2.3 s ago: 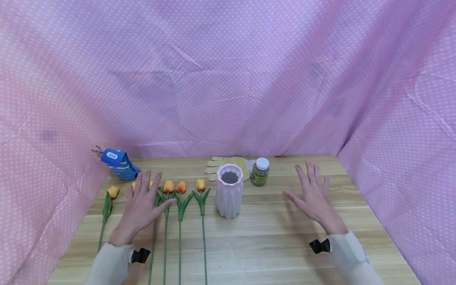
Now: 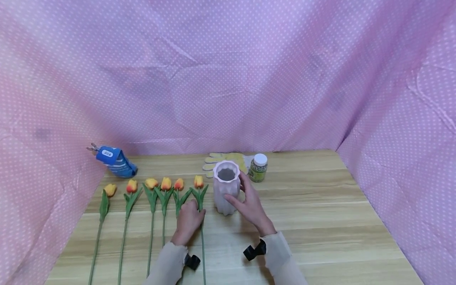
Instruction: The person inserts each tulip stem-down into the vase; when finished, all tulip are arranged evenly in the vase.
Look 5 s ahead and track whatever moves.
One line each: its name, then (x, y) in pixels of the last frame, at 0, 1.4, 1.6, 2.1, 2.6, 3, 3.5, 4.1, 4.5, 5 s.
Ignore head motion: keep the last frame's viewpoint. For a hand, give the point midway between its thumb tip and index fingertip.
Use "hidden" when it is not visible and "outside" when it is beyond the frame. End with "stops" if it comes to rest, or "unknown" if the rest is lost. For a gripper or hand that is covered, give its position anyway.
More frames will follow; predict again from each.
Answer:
yellow-orange tulip: (200, 207) (197, 204) (195, 203) (186, 198) (174, 196) (163, 196) (150, 196) (138, 195) (130, 193) (126, 185)
left hand: (199, 214) (197, 214) (194, 211) (187, 206) (175, 203) (164, 201) (152, 199) (142, 197) (134, 194) (130, 185)

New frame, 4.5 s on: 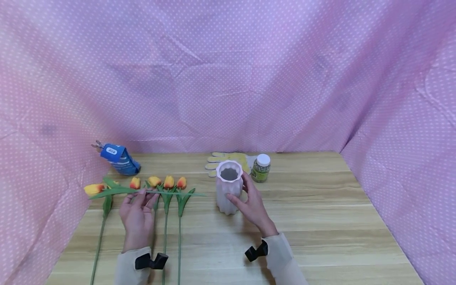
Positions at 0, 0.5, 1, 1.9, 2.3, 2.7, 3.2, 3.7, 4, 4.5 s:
yellow-orange tulip: (134, 191) (129, 183) (138, 170) (148, 157) (154, 153) (169, 150) (191, 146) (210, 145) (219, 146) (228, 150)
left hand: (137, 192) (134, 183) (142, 171) (153, 159) (162, 152) (175, 153) (197, 150) (213, 151) (221, 153) (229, 157)

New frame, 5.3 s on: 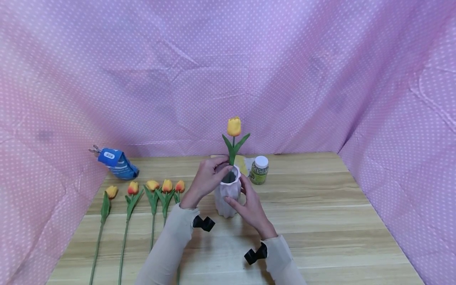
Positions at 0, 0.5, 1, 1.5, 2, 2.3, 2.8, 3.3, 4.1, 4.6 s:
yellow-orange tulip: (177, 201) (177, 201) (177, 201) (177, 201) (177, 201) (177, 201) (177, 201) (177, 201) (181, 221) (183, 220)
left hand: (231, 164) (231, 165) (227, 163) (194, 155) (167, 175) (167, 191) (174, 213) (174, 222) (177, 230) (178, 229)

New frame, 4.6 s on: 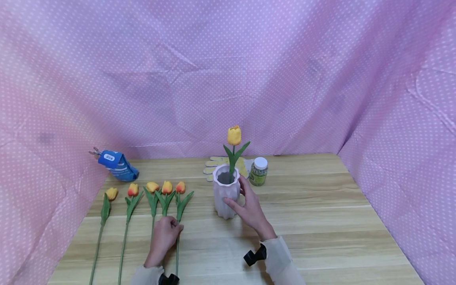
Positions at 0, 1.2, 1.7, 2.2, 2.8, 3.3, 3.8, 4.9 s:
yellow-orange tulip: (179, 219) (166, 214) (155, 213) (146, 212) (138, 210) (129, 202) (121, 190) (142, 161)
left hand: (178, 230) (171, 223) (163, 219) (157, 216) (146, 212) (138, 201) (131, 189) (150, 161)

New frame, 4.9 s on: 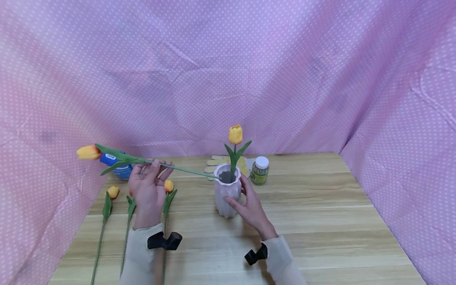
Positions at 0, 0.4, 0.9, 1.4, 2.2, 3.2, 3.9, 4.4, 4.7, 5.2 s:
yellow-orange tulip: (142, 161) (150, 157) (157, 155) (165, 156) (180, 149) (196, 146) (217, 166) (221, 172) stops
left hand: (152, 161) (161, 158) (168, 156) (176, 156) (189, 151) (203, 151) (220, 165) (204, 171) (181, 175) (160, 190)

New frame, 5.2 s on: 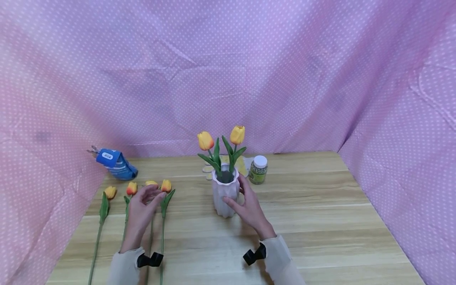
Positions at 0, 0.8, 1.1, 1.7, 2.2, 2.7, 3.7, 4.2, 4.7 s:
yellow-orange tulip: (164, 215) (164, 215) (164, 215) (164, 216) (164, 215) (163, 210) (154, 205) (150, 205) (144, 207)
left hand: (157, 190) (159, 215) (161, 222) (161, 228) (161, 227) (161, 222) (155, 213) (155, 212) (148, 211)

